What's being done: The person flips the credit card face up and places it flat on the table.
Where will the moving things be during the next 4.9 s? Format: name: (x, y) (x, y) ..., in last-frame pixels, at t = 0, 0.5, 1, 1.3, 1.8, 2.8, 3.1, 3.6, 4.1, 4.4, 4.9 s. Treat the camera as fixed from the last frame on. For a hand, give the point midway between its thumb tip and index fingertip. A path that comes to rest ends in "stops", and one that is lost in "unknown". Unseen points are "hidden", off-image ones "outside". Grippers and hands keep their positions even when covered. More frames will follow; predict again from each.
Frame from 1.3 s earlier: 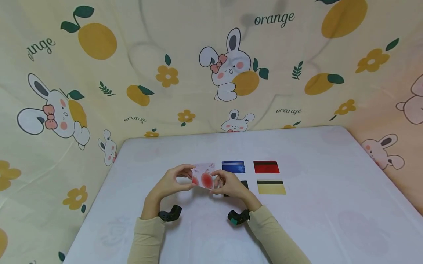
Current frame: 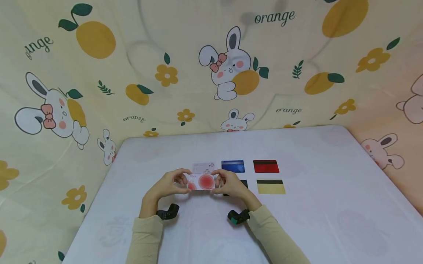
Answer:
left hand: (195, 183) (194, 184) (195, 185) (195, 185) (195, 187) (196, 189) (196, 189) (195, 187) (209, 181) (221, 177) (227, 169)
right hand: (215, 184) (215, 184) (216, 184) (217, 185) (216, 187) (217, 188) (217, 187) (217, 185) (225, 180) (237, 172) (247, 167)

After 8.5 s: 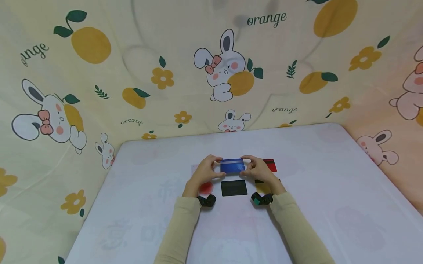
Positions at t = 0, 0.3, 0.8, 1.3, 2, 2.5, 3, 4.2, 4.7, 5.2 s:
left hand: (228, 167) (228, 167) (227, 165) (228, 164) (233, 164) (236, 165) (237, 165) (236, 162) stops
right hand: (245, 165) (245, 164) (245, 164) (245, 162) (243, 162) (240, 165) (239, 165) (237, 166) (233, 171) (231, 171)

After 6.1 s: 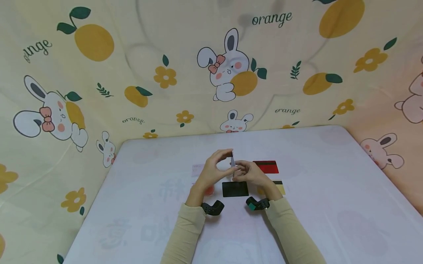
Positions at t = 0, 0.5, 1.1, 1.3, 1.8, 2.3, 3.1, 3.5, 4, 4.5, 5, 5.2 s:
left hand: (239, 159) (235, 158) (233, 158) (233, 158) (230, 160) (229, 161) (227, 166) stops
right hand: (236, 171) (237, 170) (240, 167) (241, 167) (244, 165) (245, 165) stops

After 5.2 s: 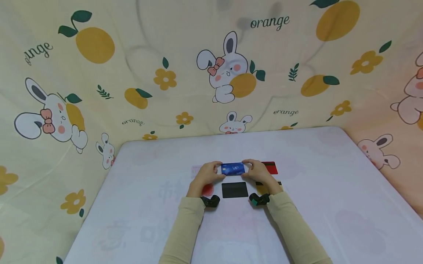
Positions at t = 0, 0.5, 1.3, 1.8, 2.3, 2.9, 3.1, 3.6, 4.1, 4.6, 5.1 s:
left hand: (228, 169) (227, 169) (225, 179) (226, 186) (228, 190) (228, 191) (228, 191) (229, 191) (230, 189) stops
right hand: (246, 169) (246, 169) (247, 177) (248, 185) (249, 188) (249, 188) (249, 189) (249, 189) (249, 189) (248, 187) (249, 184)

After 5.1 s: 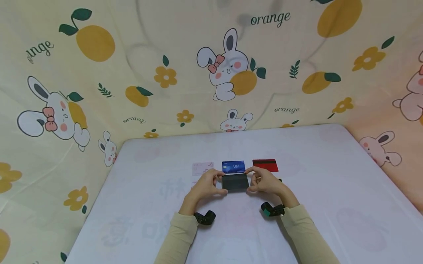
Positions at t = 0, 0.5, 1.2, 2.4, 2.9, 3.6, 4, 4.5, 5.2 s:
black credit card: (235, 182) (235, 179) (237, 175) (235, 176) (234, 177) (232, 174) (232, 174) (234, 174) (235, 176)
left hand: (230, 184) (230, 182) (234, 181) (240, 177) (241, 177) (240, 173) stops
right hand: (250, 182) (250, 179) (249, 172) (244, 173) (241, 175) (243, 173) (240, 178) (238, 182) (237, 184)

